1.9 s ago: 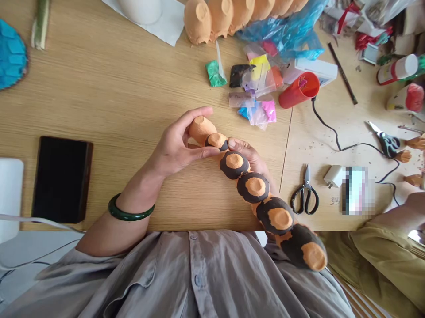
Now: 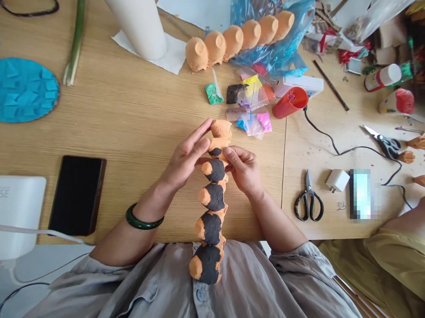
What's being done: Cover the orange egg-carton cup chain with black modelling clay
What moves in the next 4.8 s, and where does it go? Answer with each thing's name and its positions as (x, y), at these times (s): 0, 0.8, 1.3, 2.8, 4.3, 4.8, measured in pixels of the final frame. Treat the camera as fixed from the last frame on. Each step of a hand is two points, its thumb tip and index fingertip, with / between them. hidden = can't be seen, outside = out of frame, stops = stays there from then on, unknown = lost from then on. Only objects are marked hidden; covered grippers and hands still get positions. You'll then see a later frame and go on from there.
orange egg-carton cup chain with black clay: (214, 190) (216, 182) (208, 171) (207, 174) (201, 187) (201, 187)
small clear bag of black clay: (238, 94) (238, 94) (238, 94) (238, 94) (239, 96) (227, 129)
left hand: (212, 139)/(214, 120) (214, 142)/(209, 125) (215, 145)/(212, 122) (211, 138)/(215, 140) (194, 134)/(200, 126) (217, 148)/(220, 134)
right hand: (224, 145)/(220, 159) (225, 142)/(223, 152) (221, 148)/(216, 148) (221, 149)/(218, 148) (254, 96)/(261, 83) (235, 135)/(234, 131)

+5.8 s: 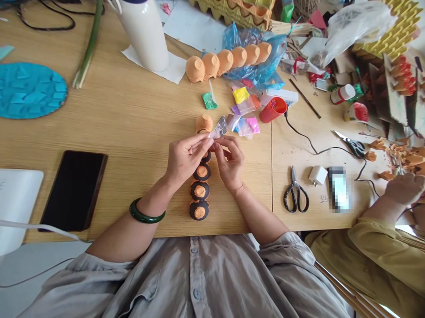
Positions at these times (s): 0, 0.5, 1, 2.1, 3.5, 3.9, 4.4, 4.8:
small clear bag of black clay: (218, 130) (209, 130) (214, 135) (213, 142) (207, 135) (209, 141) (212, 145) (211, 145)
left hand: (216, 140)/(216, 136) (210, 142)/(212, 144) (208, 146)/(210, 150) (199, 127)/(199, 134) (199, 124)/(194, 148) (201, 132)/(195, 152) stops
right hand: (214, 143)/(211, 144) (216, 145)/(214, 144) (223, 144)/(221, 145) (220, 138)/(215, 138) (209, 146)/(204, 137) (198, 153)/(200, 138) (199, 151)/(205, 152) (201, 150)/(202, 156)

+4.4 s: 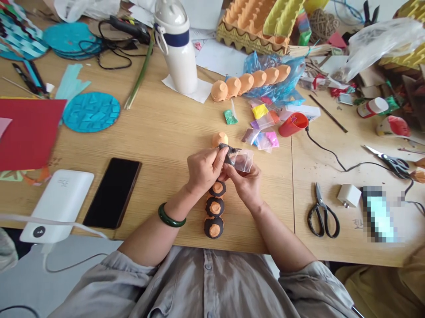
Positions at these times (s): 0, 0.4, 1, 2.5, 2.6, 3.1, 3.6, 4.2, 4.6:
small clear bag of black clay: (236, 158) (235, 158) (232, 154) (229, 146) (229, 146) (232, 147) (233, 150) (221, 139) (220, 138)
left hand: (226, 148)/(219, 163) (225, 147)/(216, 164) (221, 139)/(211, 161) (229, 145)/(219, 154) (229, 147)/(221, 155) (233, 151)/(226, 160) (234, 151)/(227, 159) (222, 136)/(218, 146) (221, 137)/(217, 146)
right hand: (222, 163)/(226, 164) (224, 162)/(223, 168) (225, 161)/(226, 167) (229, 161)/(222, 151) (228, 161)/(223, 152) (236, 155)/(230, 158) (241, 152)/(235, 162) (241, 151)/(235, 152) (244, 146)/(236, 151)

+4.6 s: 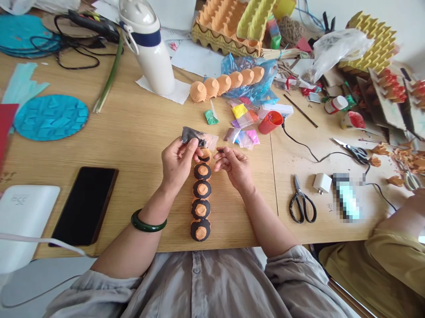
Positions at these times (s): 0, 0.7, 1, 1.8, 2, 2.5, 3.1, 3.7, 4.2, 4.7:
small clear bag of black clay: (200, 139) (206, 142) (212, 143) (209, 153) (208, 152) (205, 148) (210, 154) (209, 155) (223, 128) (227, 118)
left hand: (200, 137)/(198, 146) (203, 147)/(199, 154) (207, 143)/(204, 152) (203, 141)/(200, 156) (203, 140)/(201, 154) (200, 137)/(197, 150) (210, 145)/(205, 156) (204, 143)/(200, 156) (204, 142)/(206, 145) (204, 146)/(208, 147)
right hand: (224, 145)/(218, 151) (224, 143)/(218, 155) (221, 149)/(224, 161) (220, 149)/(220, 163) (217, 153)/(219, 165) (215, 152)/(217, 165) (220, 150)/(222, 163) (221, 150)/(224, 164) (235, 118)/(236, 137) (240, 138)/(249, 145)

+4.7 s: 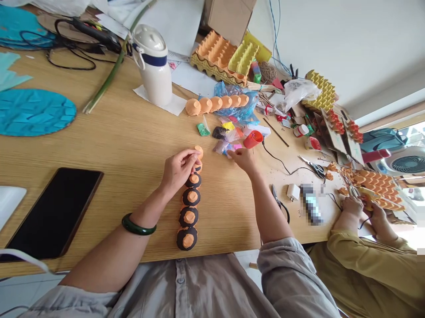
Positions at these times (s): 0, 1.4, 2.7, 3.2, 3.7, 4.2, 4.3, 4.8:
left hand: (197, 154)/(200, 155) (212, 165)/(214, 165) (215, 167)/(217, 168) (213, 165)/(217, 166) (214, 166)/(216, 168) (212, 165)/(216, 164) (214, 166)/(216, 160) (215, 168)/(219, 163)
right hand: (228, 149)/(235, 157) (217, 163)/(215, 160) (218, 162)/(213, 180) (218, 163)/(212, 174) stops

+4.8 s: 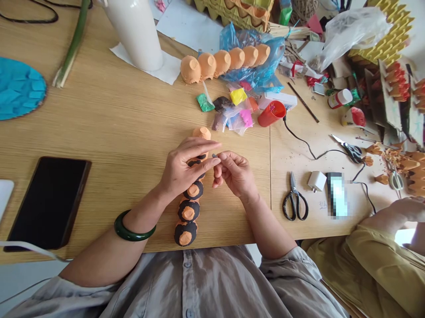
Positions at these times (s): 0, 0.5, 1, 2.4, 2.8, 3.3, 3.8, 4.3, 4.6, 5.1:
left hand: (217, 156)/(223, 150) (216, 154)/(219, 149) (215, 153)/(219, 146) (215, 154)/(218, 153) (213, 152)/(216, 154) (217, 155)/(219, 157) (202, 139)/(202, 137) (204, 141)/(204, 138) (204, 143)/(208, 138) (213, 152)/(219, 147)
right hand: (220, 153)/(217, 165) (219, 153)/(213, 164) (220, 153)/(215, 165) (217, 154)/(213, 161) (217, 155)/(211, 162) (219, 154)/(214, 163) (223, 146)/(213, 151) (222, 146)/(219, 156) (221, 149)/(217, 144) (218, 150)/(213, 159)

